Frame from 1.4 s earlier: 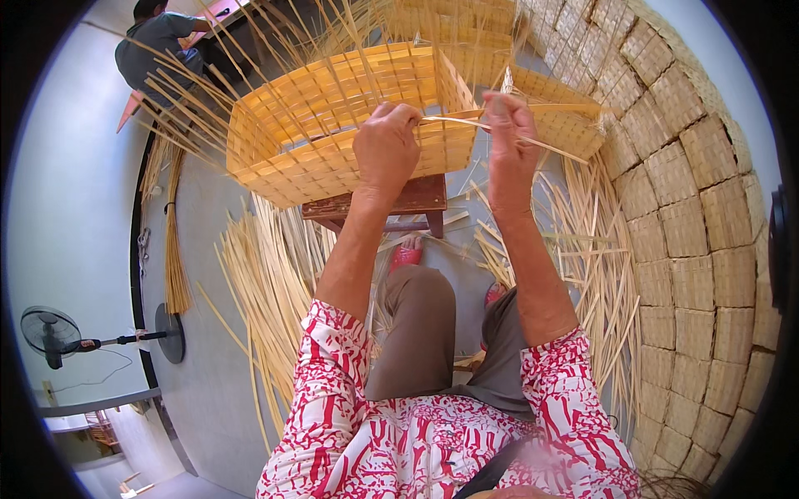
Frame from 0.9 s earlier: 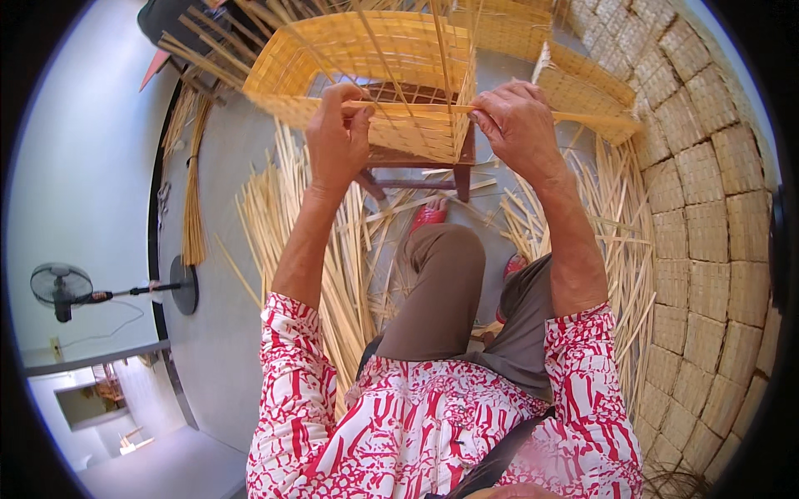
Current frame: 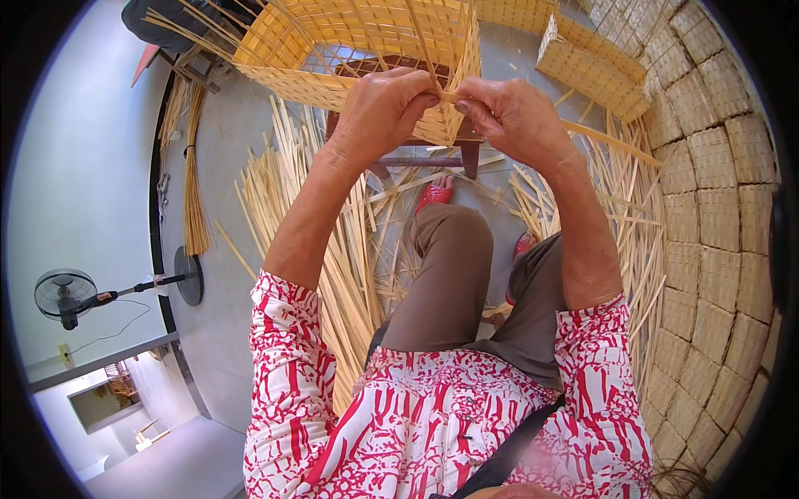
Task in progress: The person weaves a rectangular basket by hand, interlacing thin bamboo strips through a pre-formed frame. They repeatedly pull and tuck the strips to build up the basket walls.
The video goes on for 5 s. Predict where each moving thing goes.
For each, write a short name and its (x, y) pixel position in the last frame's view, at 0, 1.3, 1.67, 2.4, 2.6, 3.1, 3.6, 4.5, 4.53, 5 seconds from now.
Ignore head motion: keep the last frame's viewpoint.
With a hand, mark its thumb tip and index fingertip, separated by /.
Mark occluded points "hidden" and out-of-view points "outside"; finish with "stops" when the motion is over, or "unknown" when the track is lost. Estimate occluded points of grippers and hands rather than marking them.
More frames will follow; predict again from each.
rectangular woven bamboo basket: (368, 60) (362, 52) (355, 44) (374, 36) (370, 39) (371, 38) (375, 47) (382, 77) (382, 79) (377, 58)
long flat bamboo strip: (559, 124) (467, 52) (514, 128) (519, 129) (522, 122) (475, 22) (456, 32) (419, 92) (417, 91) (405, 92)
left hand: (434, 96)/(432, 85) (381, 115)/(378, 112) (388, 116)/(383, 110) (381, 124)/(379, 116) (381, 122)/(380, 112) (362, 112)/(361, 109) (342, 112)/(342, 113) (331, 117)/(329, 110) (331, 117)/(328, 105) (358, 110)/(318, 87)
right hand: (467, 105)/(462, 99) (463, 72)/(450, 71) (416, 63)/(391, 52) (482, 37)/(469, 27) (487, 23)/outside (534, 15)/(513, 24) (502, 35)/(517, 3) (488, 80)/(481, 78) (486, 81)/(480, 78) (464, 88)/(463, 84)

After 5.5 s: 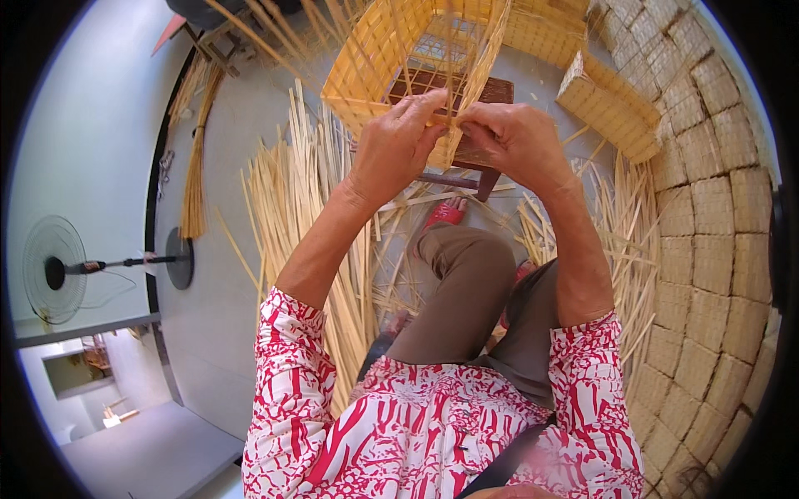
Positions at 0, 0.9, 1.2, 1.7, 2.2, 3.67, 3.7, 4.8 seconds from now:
rectangular woven bamboo basket: (418, 69) (450, 91) (460, 62) (478, 49) (484, 37) (447, 64) stops
long flat bamboo strip: (449, 120) (446, 144) (444, 115) outside (483, 97) (419, 75) (413, 82) (418, 94)
left hand: (440, 127)/(444, 101) (433, 148)/(435, 143) (431, 121)/(426, 112) (412, 98)/(413, 91) (441, 108)/(437, 99) (346, 101)/(338, 78) (341, 102)/(328, 79) (364, 104)/(359, 106)
right hand: (466, 126)/(468, 122) (451, 141)/(460, 124) (461, 115)/(486, 105) (483, 106)/(470, 93) (491, 79)/(478, 57) (510, 99)/(511, 101) (510, 107)/(511, 108) (466, 81)/(466, 78)

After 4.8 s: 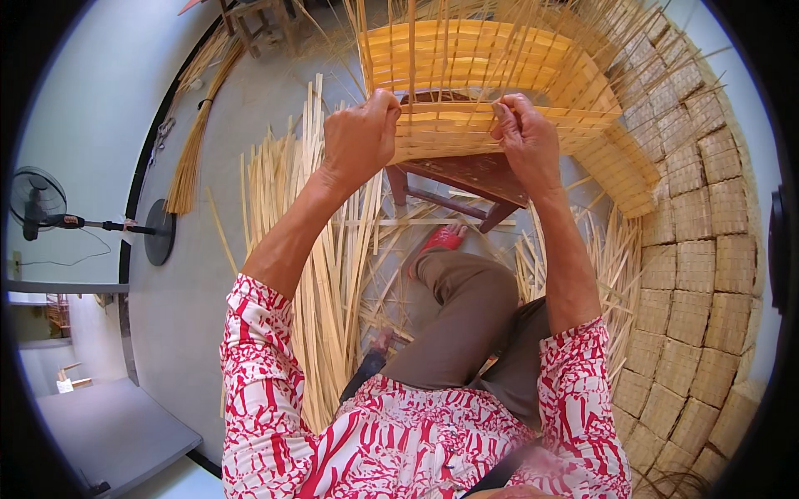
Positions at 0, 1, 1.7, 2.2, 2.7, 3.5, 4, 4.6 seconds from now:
rectangular woven bamboo basket: (481, 90) (484, 94) (483, 98) (489, 88) (492, 87) (478, 91) (486, 93) (295, 174)
left hand: (395, 107)/(389, 107) (388, 113)/(385, 114) (397, 108)/(397, 100) (408, 106)/(406, 94) (447, 87)/(442, 87) (323, 87)/(321, 81) (373, 79)/(370, 83) (244, 250)/(258, 233)
right hand: (497, 106)/(496, 104) (487, 116)/(495, 120) (495, 102)/(494, 108) (497, 109)/(493, 102) (485, 117)/(479, 108) (539, 206)/(530, 191) (561, 294)/(561, 289) (558, 272)/(561, 270)

